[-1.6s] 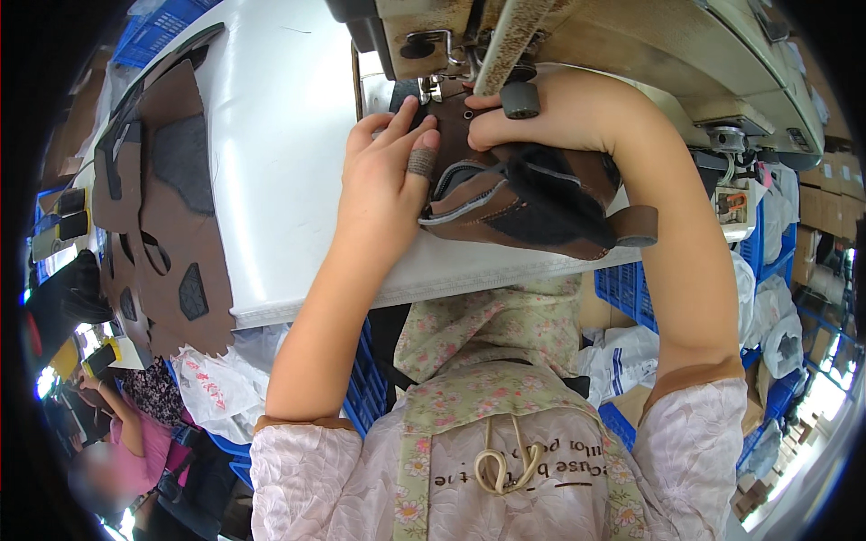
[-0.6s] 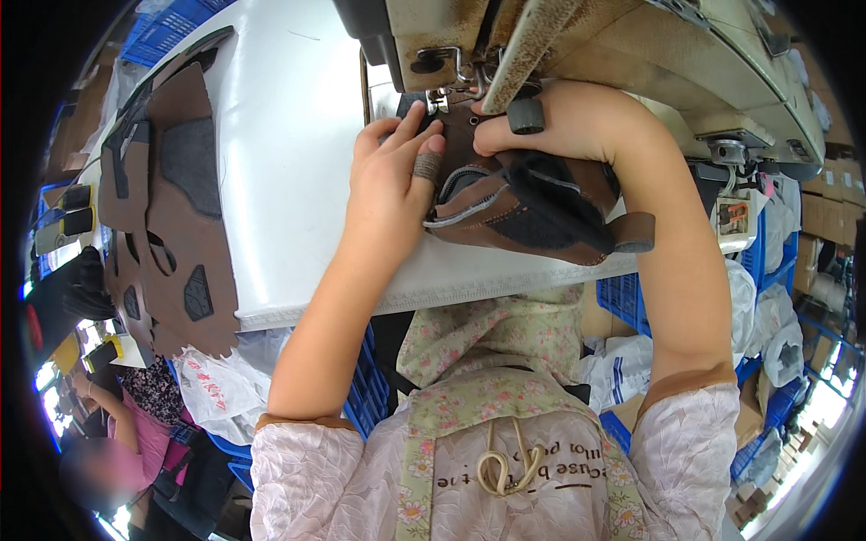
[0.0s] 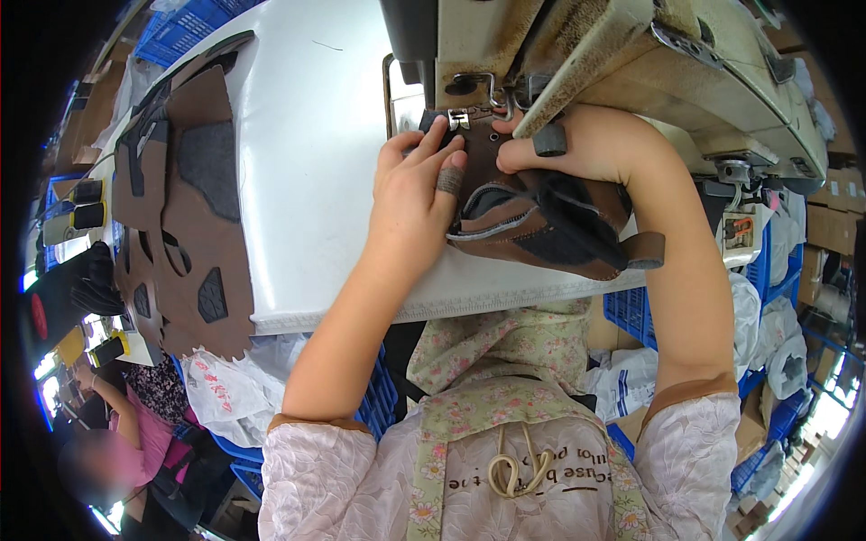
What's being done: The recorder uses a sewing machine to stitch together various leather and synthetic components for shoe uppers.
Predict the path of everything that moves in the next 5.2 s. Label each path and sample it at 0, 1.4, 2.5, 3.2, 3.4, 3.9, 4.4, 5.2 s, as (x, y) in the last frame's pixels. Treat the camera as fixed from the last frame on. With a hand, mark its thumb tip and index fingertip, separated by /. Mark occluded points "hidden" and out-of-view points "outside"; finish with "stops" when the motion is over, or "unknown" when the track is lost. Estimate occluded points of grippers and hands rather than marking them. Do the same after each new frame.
brown leather boot upper with black lining: (534, 206) (531, 200) (529, 196) (530, 192) (526, 191) (529, 202) (532, 190) (530, 183)
left hand: (460, 162)/(456, 143) (422, 227)/(458, 153) (433, 229)/(462, 151) (434, 226)/(460, 152) (427, 221)/(456, 149) (423, 213)/(451, 151) (413, 211)/(448, 151) (411, 211)/(445, 150)
right hand: (504, 173)/(506, 149) (510, 156)/(512, 156) (524, 152)/(511, 135) (521, 150)/(509, 135) (511, 142)/(514, 133) (571, 146)/(551, 134) (661, 137)/(637, 123) (818, 141)/(803, 142)

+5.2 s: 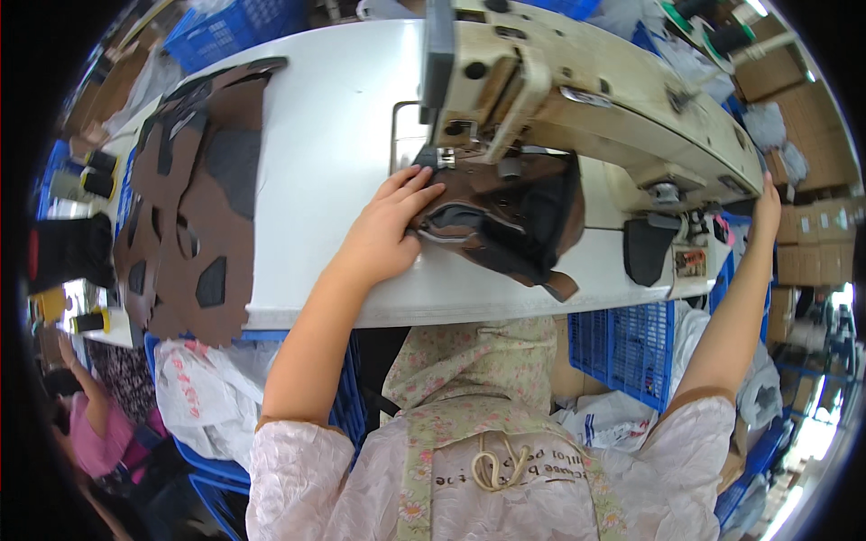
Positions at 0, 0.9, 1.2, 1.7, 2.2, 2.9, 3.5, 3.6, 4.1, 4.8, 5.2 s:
brown leather boot upper with black lining: (501, 216) (486, 201) (495, 199) (553, 199) (554, 183) (445, 254) (372, 309) (369, 312) (364, 320) stops
orange-handled thread snips: hidden (712, 282) (668, 258) (428, 172) (471, 210) (556, 277) (456, 222) (455, 229) (420, 246) (427, 237) (422, 244)
left hand: (402, 234)/(434, 186) (399, 232)/(435, 187) (406, 232)/(445, 187) (420, 226)/(448, 193) (410, 227)/(445, 188) (355, 244)/(394, 224) (278, 278)/(335, 271) (281, 280)/(335, 272) (312, 301)/(337, 276) stops
right hand: (767, 169)/(755, 175) (721, 274)/(720, 271) (573, 263)/(585, 230) (408, 187)/(506, 116) (432, 194)/(440, 185) (516, 291)/(524, 238) (454, 235)/(472, 218) (437, 241)/(454, 222) (414, 253)/(423, 238) (425, 245)/(431, 232) (418, 252)/(424, 239)

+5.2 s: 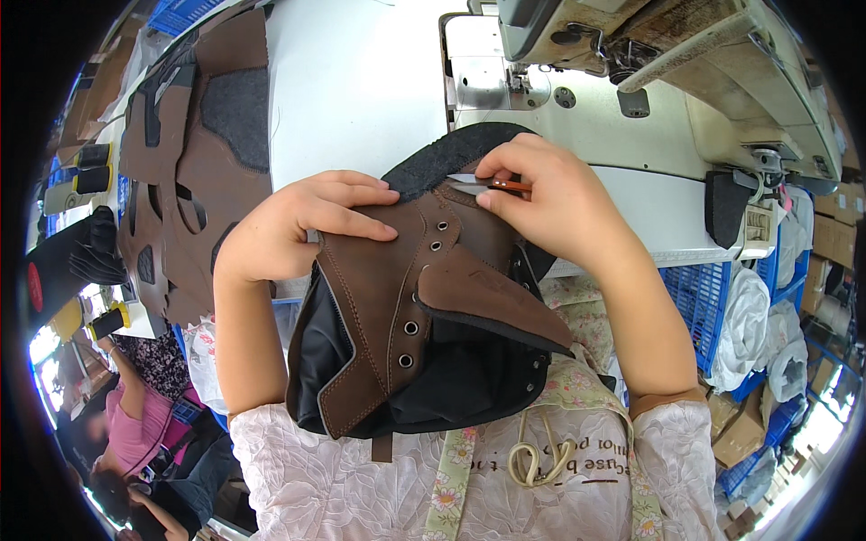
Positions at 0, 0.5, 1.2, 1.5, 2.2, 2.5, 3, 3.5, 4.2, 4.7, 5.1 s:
brown leather boot upper with black lining: (426, 287) (427, 288) (435, 307) (435, 308) (451, 341) (449, 335) (456, 344) (469, 380) (487, 513) (313, 316) (190, 315)
orange-handled thread snips: (490, 185) (467, 185) (535, 175) (541, 165) (488, 231) (507, 200) (526, 225) (516, 205) (444, 455) (762, 261) (681, 381)
left hand: (355, 267)/(383, 234) (356, 264)/(386, 233) (325, 275)/(388, 265) (350, 293)/(391, 281) (388, 329)/(418, 313) (376, 333)/(410, 318) (389, 352)/(410, 342) (383, 388)/(414, 383) (388, 532)/(433, 530) (240, 365)/(237, 325) (228, 394)/(226, 389)
right hand: (486, 195)/(492, 179) (467, 198)/(473, 182) (551, 182)/(532, 163) (540, 185)/(526, 148) (524, 222)/(502, 214) (549, 202)/(524, 190) (576, 229)/(550, 217) (573, 222)/(540, 196) (480, 490)/(459, 413) (808, 268)/(770, 177) (714, 393)/(694, 329)

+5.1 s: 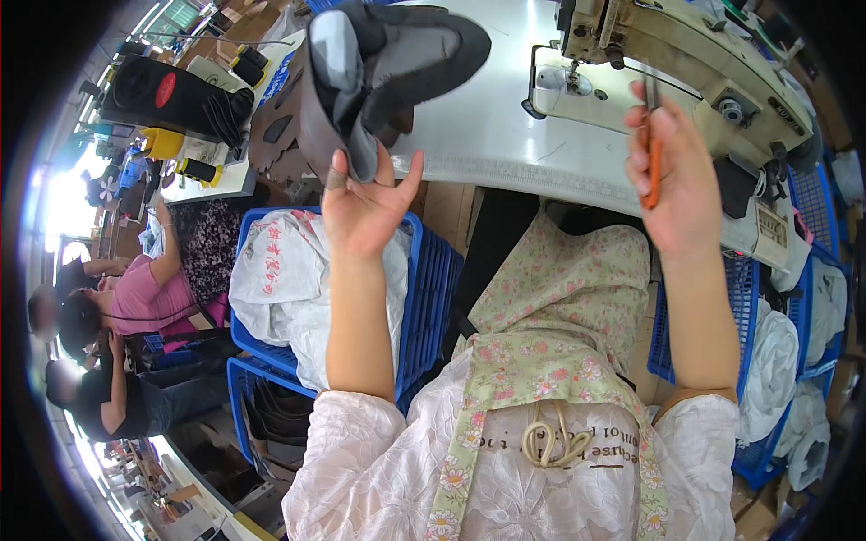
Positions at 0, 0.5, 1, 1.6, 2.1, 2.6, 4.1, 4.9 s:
brown leather boot upper with black lining: (372, 78) (378, 98) (360, 103) (410, 88) (406, 76) (373, 94) (500, 234) (481, 230)
orange-handled thread snips: (652, 135) (496, 180) (467, 166) (443, 183) (437, 188) (530, 248) (644, 161) (638, 160)
left hand: (332, 158)/(342, 143) (363, 179)/(373, 160) (369, 190)/(383, 157) (324, 196)/(348, 160) (343, 213)/(372, 152) (329, 249)/(344, 212) (406, 235)/(400, 215) (399, 246)/(393, 223)
right hand: (666, 117)/(635, 91) (493, 198)/(487, 152) (495, 192)/(472, 156) (474, 214)/(460, 172) (466, 212)/(452, 179) (533, 276)/(514, 228) (655, 166)/(589, 146) (595, 156)/(596, 158)

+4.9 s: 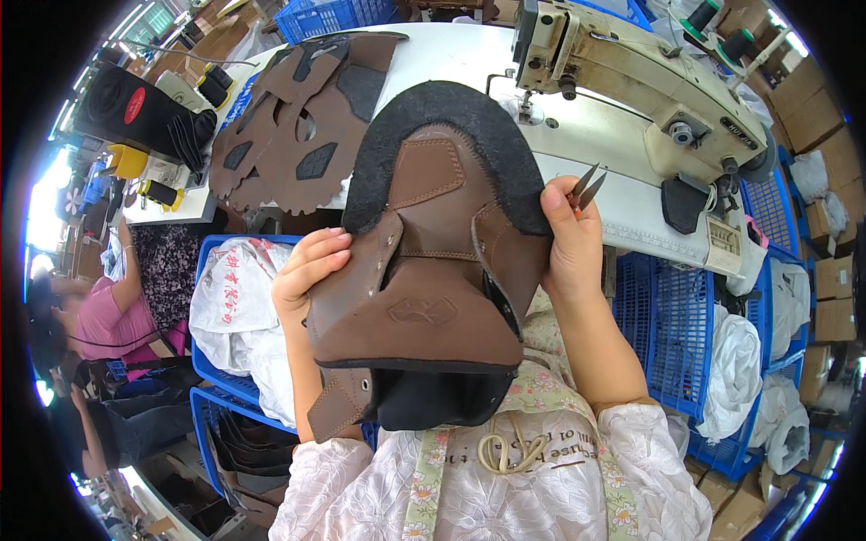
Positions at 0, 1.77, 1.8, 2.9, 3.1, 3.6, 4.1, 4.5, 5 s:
brown leather boot upper with black lining: (433, 264) (380, 282) (386, 287) (405, 313) (404, 310) (413, 323) (414, 325) (413, 323) (395, 327)
orange-handled thread snips: (585, 191) (506, 169) (509, 164) (479, 129) (480, 129) (457, 132) (464, 131) (461, 130) (439, 131)
left hand: (355, 280)/(349, 258) (317, 305)/(309, 287) (317, 308)/(310, 290) (334, 316)/(331, 304) (332, 319)/(331, 304) (343, 319)/(355, 300) (338, 324)/(350, 305) (338, 324)/(350, 305) (335, 327)/(339, 309)
right hand: (542, 190)/(543, 191) (470, 168)/(462, 179) (472, 164)/(461, 177) (450, 163)/(442, 153) (453, 166)/(441, 158) (437, 191)/(437, 177) (433, 182)/(435, 178) (432, 188)/(433, 181) (414, 183)/(417, 178)

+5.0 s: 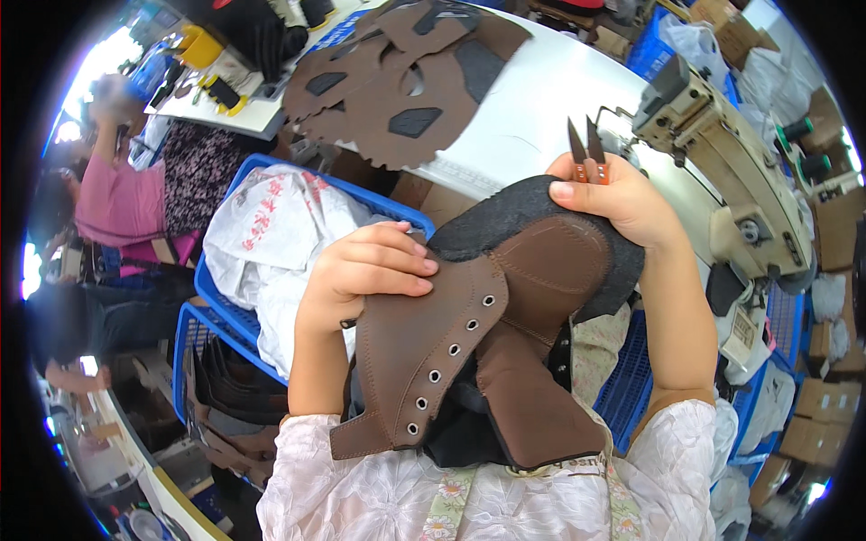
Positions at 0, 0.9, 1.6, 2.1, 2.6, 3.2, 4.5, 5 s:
brown leather boot upper with black lining: (480, 325) (138, 196) (164, 201) (175, 206) (170, 203) (161, 201) (228, 227) (228, 231)
orange-handled thread snips: (589, 154) (552, 159) (557, 166) (556, 166) (556, 168) (556, 168) (552, 172) (547, 178)
left hand: (409, 303)/(421, 287) (179, 213)/(170, 212) (188, 209)/(187, 207) (198, 213)/(196, 211) (193, 208)/(192, 207) (185, 204)/(184, 203) (242, 242)/(241, 241) (262, 245)/(260, 248)
right hand: (551, 192)/(546, 186) (553, 143)/(532, 149) (556, 151)/(537, 156) (554, 153)/(536, 158) (554, 154)/(535, 157) (553, 154)/(535, 158) (549, 155)/(529, 158) (538, 161)/(523, 174)

